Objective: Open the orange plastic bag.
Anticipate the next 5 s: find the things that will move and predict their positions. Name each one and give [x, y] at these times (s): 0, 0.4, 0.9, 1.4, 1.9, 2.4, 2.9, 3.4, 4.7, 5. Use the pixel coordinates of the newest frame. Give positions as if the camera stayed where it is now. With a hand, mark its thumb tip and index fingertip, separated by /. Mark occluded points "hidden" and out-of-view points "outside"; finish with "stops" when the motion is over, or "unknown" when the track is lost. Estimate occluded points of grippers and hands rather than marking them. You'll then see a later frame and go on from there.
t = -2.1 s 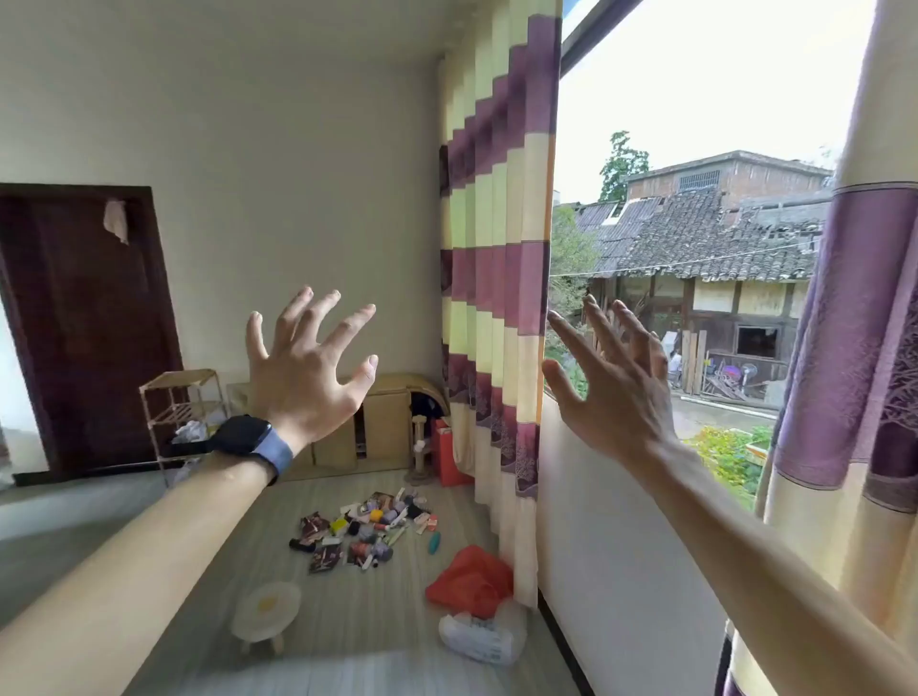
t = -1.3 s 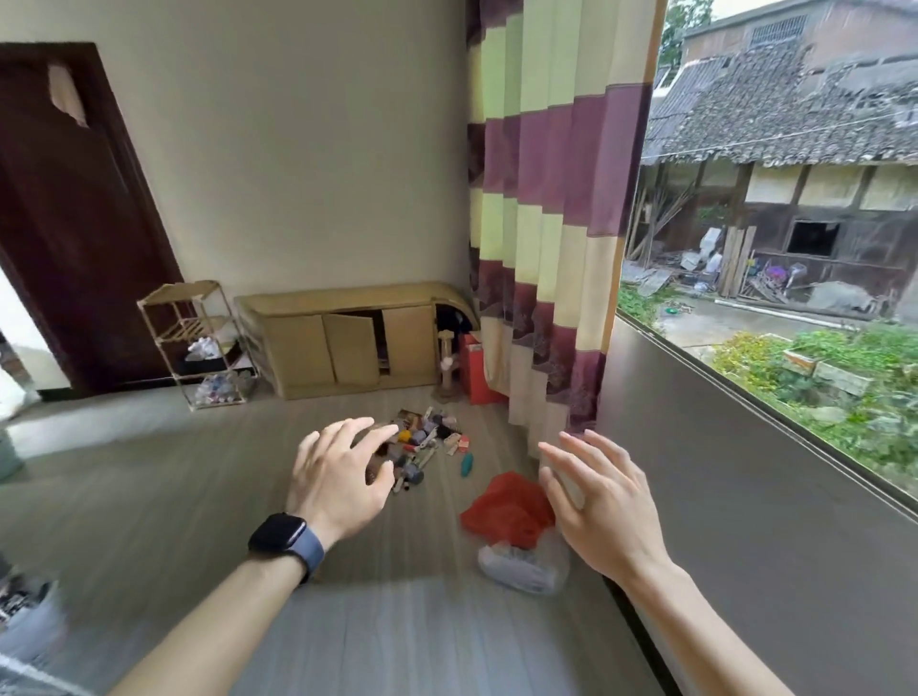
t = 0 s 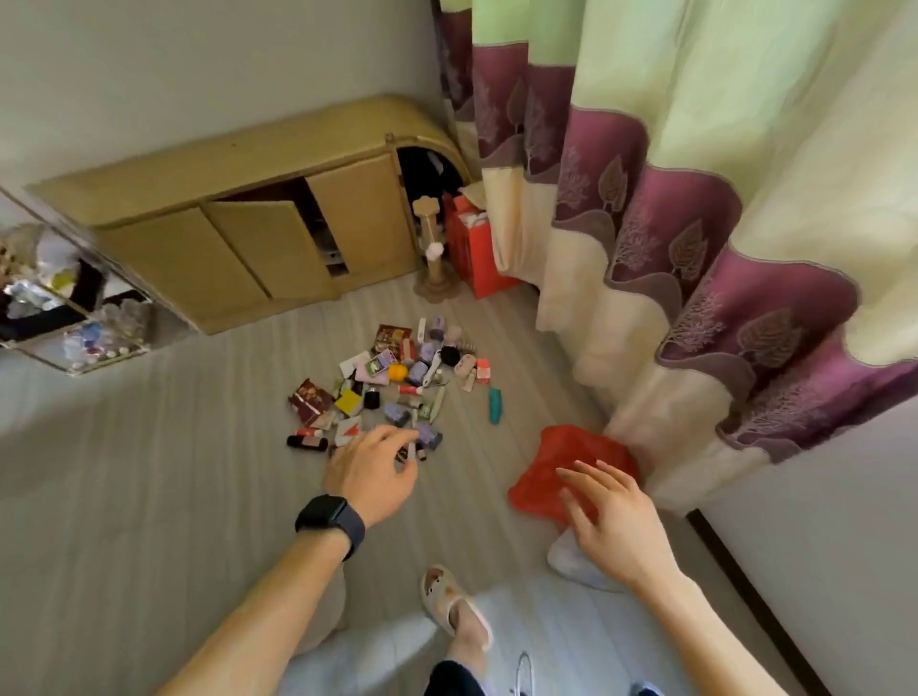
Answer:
orange plastic bag: [562, 466] [562, 466] [562, 466] [562, 466] [562, 466] [502, 459] [461, 462] [473, 469] [472, 468] [472, 453]
left hand: [411, 452]/[416, 431] [399, 364]/[407, 355] [418, 350]/[425, 350] [437, 400]/[448, 396] [466, 453]/[482, 444] [474, 442]/[483, 417] [475, 439]/[492, 421] [489, 457]/[506, 452] [445, 443]/[471, 436] [471, 445]/[482, 442]
right hand: [564, 495]/[559, 474] [488, 407]/[493, 396] [478, 391]/[483, 386] [474, 445]/[484, 444] [511, 479]/[539, 481] [465, 496]/[476, 486] [480, 462]/[490, 461] [492, 474]/[511, 477] [476, 517]/[496, 503] [483, 476]/[484, 469]

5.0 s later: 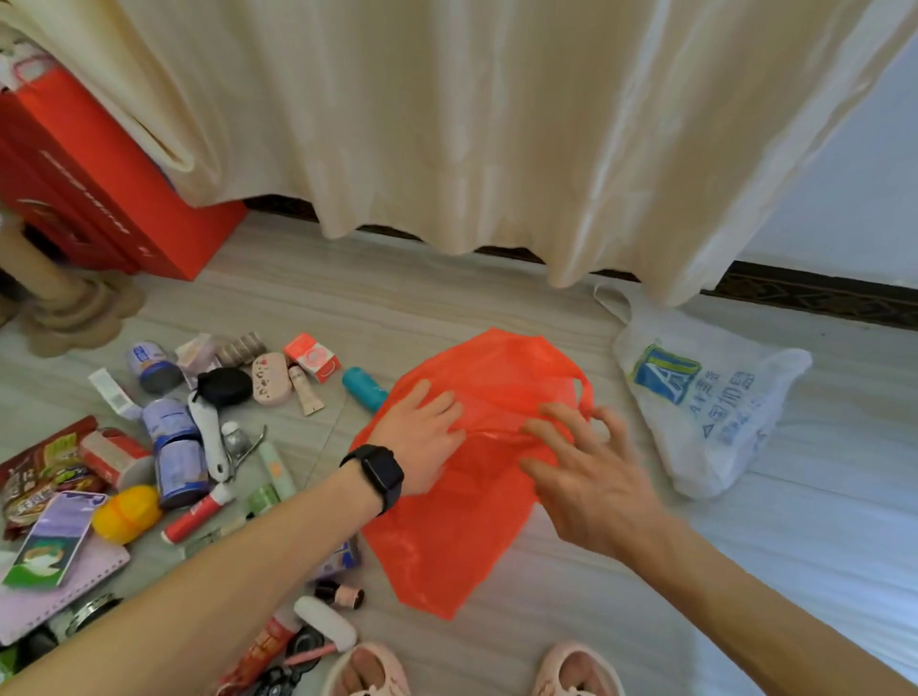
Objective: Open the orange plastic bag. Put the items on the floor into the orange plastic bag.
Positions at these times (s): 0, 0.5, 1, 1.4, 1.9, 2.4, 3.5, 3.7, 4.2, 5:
orange plastic bag: [473, 466] [455, 458] [496, 482] [499, 498] [521, 515] [520, 492] [503, 468] stops
left hand: [444, 461]/[453, 436] [412, 429]/[426, 406] [486, 508]/[489, 505] [436, 510]/[470, 469] [478, 479]/[475, 476] [443, 530]/[470, 518] [407, 462]/[418, 424] [224, 548]/[224, 493] outside [193, 619]/[201, 553]
right hand: [546, 482]/[532, 466] [541, 487]/[543, 485] [546, 496]/[555, 502] [580, 542]/[554, 488] [531, 484]/[531, 473] [587, 516]/[582, 465] [482, 470]/[463, 438] [364, 516]/[339, 471] [193, 668]/[153, 601] [320, 573]/[308, 520]

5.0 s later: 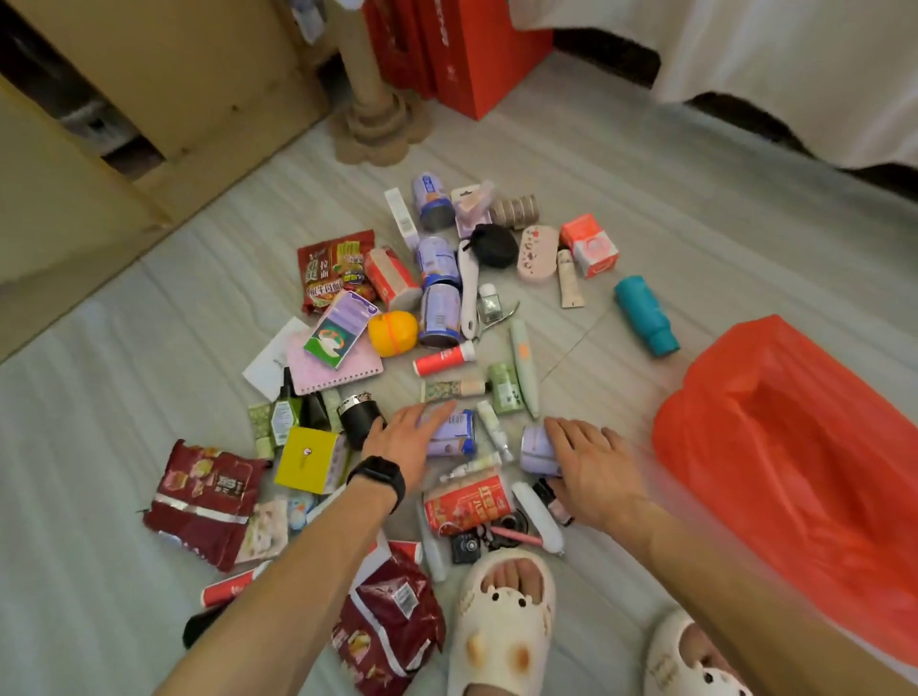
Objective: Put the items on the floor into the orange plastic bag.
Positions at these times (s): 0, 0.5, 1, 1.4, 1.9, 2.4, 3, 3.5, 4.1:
purple drink can: [450, 433] [458, 460] [914, 427] [760, 403] [759, 389] stops
purple drink can: [542, 449] [662, 523] outside [800, 427] stops
red can with white lid: [468, 502] [468, 502] [468, 502] [468, 502] [468, 502] [468, 502] [481, 498] [472, 479] [912, 495]
white and pink folding tool: [536, 518] [536, 518] [536, 518] [536, 518] [536, 518] [536, 518] [531, 508] [598, 472] outside
left hand: [428, 451]/[446, 398] [481, 488]/[454, 421] outside/[891, 395] [747, 413]/[756, 374] [689, 446]/[768, 381] [559, 477]/[557, 409] [478, 526]/[465, 464] [479, 514]/[457, 492] [871, 520]/[892, 444]
right hand: [549, 474]/[548, 418] [618, 561]/[671, 481] outside [773, 443]/[818, 415] [892, 576]/outside [696, 537]/[696, 481] [529, 517]/[539, 479] [592, 473]/[598, 472] outside

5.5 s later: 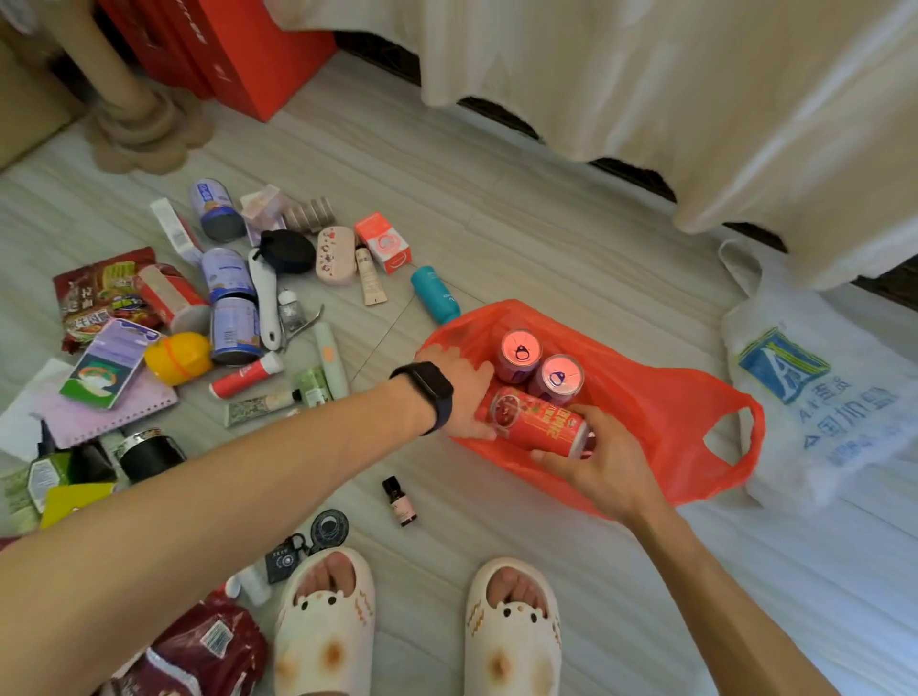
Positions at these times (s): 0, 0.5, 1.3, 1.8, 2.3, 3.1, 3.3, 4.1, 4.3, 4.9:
red can with white lid: [539, 423] [526, 411] [506, 393] stops
small pink bottle with black cap: [399, 501] [399, 501] [399, 501] [399, 501] [404, 491] [612, 428] [580, 419] [521, 442] stops
translucent white case: [252, 583] [252, 583] [252, 583] [252, 568] [251, 554] [552, 412] [546, 413] [529, 419] stops
black round keychain: [328, 528] [328, 528] [328, 528] [328, 528] [328, 528] [328, 528] [328, 528] [328, 528] [328, 528] [367, 523]
left hand: [498, 435]/[480, 379] [496, 406]/[494, 392] [455, 414]/[518, 364] [252, 539]/[244, 487] [267, 538]/[245, 516] [564, 404]/[569, 376] [543, 407]/[548, 390] [275, 499]/[292, 469] [266, 547]/[277, 501] [271, 487]/[265, 473]
right hand: [532, 456]/[561, 413] [505, 408]/[497, 351] [581, 437]/[599, 380] [376, 534]/[374, 475] [389, 515]/[392, 475] [585, 428]/[610, 409] [558, 424]/[568, 406] [387, 521]/[376, 486] [346, 538]/[318, 505] [374, 520]/[375, 514]

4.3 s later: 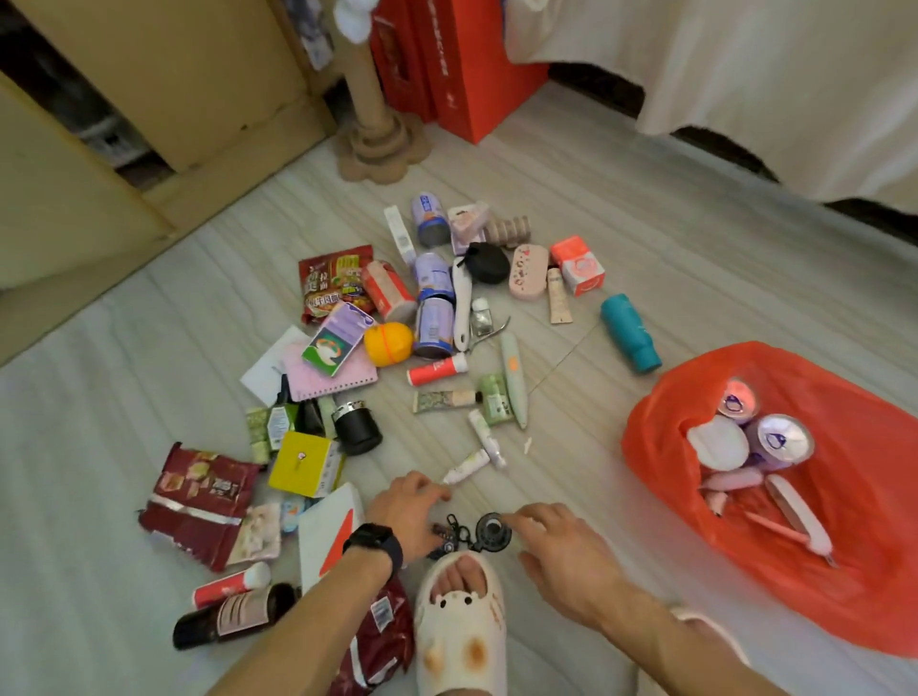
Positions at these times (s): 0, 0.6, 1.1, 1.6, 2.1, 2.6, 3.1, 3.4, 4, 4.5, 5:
black round keychain: [492, 531] [525, 538] [794, 657] [860, 519] [811, 514] stops
slim white tube: [466, 468] [471, 465] [661, 481] [696, 509] [724, 532] stops
small white and green tube: [486, 438] [486, 438] [486, 438] [486, 438] [486, 438] [486, 438] [486, 438] [486, 438] [563, 472] [790, 536] [730, 524]
tiny white piece: [528, 446] [528, 446] [528, 446] [528, 446] [528, 446] [528, 446] [523, 447] [543, 465] [760, 531] hidden hidden
left hand: [439, 532]/[450, 492] [449, 478]/[442, 462] [635, 491]/[627, 472] [770, 493]/[769, 474] [725, 497]/[764, 442] [449, 495]/[439, 451] [441, 503]/[435, 458] [457, 468]/[471, 431] [561, 478]/[560, 460] [780, 512]/[780, 495] [631, 507]/[669, 468]
right hand: [523, 548]/[498, 508] [541, 537]/[539, 532] [798, 627]/[789, 607] [886, 489]/[872, 471] [812, 532]/[807, 486] [566, 529]/[550, 482] [540, 450]/[529, 437] [562, 465]/[558, 458] [764, 537]/[760, 546] [880, 614]/[896, 583] [760, 539]/[753, 496]

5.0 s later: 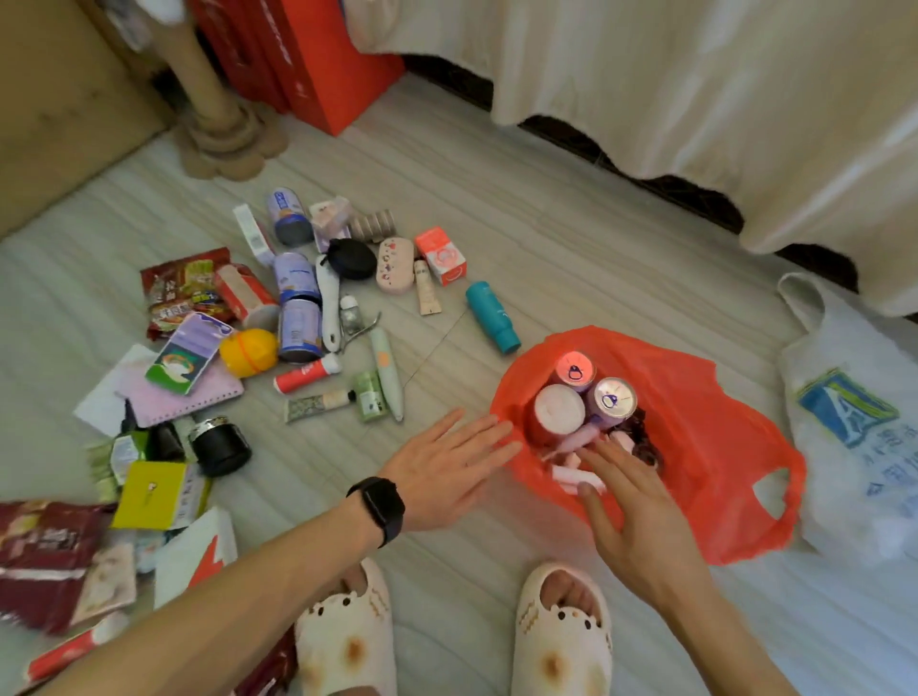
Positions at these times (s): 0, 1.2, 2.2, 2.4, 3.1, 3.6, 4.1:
green patterned cream tube with black cap: [318, 405] [306, 408] [297, 431] [383, 428] [588, 461] [588, 461] hidden
small green bottle: [369, 395] [369, 395] [378, 440] [434, 520] [657, 452] [608, 444] [618, 448]
left hand: [483, 480]/[514, 439] [322, 456]/[322, 414] [302, 449]/[302, 407] [387, 446]/[395, 403] [556, 444]/[592, 411] [550, 439]/[591, 402] [417, 488]/[431, 424]
right hand: [584, 488]/[578, 452] [388, 486]/[379, 431] [373, 469]/[365, 428] [436, 533]/[435, 501] [663, 464]/[663, 426] [599, 448]/[614, 447] [566, 505]/[575, 464]

